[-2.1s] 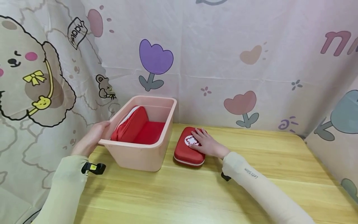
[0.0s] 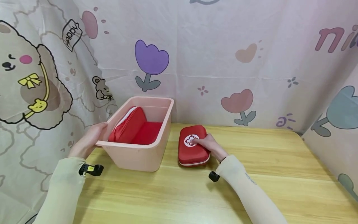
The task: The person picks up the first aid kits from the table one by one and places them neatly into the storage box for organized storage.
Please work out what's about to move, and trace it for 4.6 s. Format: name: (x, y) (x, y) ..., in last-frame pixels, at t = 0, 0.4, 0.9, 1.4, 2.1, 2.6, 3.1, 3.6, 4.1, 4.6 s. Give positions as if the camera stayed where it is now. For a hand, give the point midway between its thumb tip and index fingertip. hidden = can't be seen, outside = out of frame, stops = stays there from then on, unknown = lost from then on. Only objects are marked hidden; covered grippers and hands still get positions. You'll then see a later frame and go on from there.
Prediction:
red hard-shell first aid kit: (194, 145) (196, 146) (198, 142) (199, 137) (200, 132) (199, 128) (198, 123) (196, 119) (190, 114) (182, 110)
right hand: (191, 141) (197, 140) (202, 135) (205, 131) (206, 124) (206, 120) (204, 115) (203, 112) (196, 106) (188, 103)

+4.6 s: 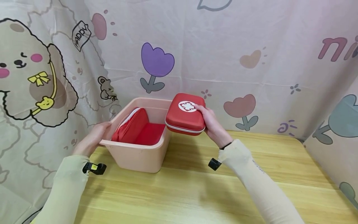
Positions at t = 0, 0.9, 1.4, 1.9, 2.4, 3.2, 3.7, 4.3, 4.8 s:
red hard-shell first aid kit: (186, 113) (171, 113) (164, 113) (159, 112) (153, 113) (145, 119) (142, 122) (144, 126) (143, 128)
right hand: (192, 106) (177, 105) (170, 104) (165, 104) (158, 103) (149, 109) (145, 110) (142, 115) (140, 119)

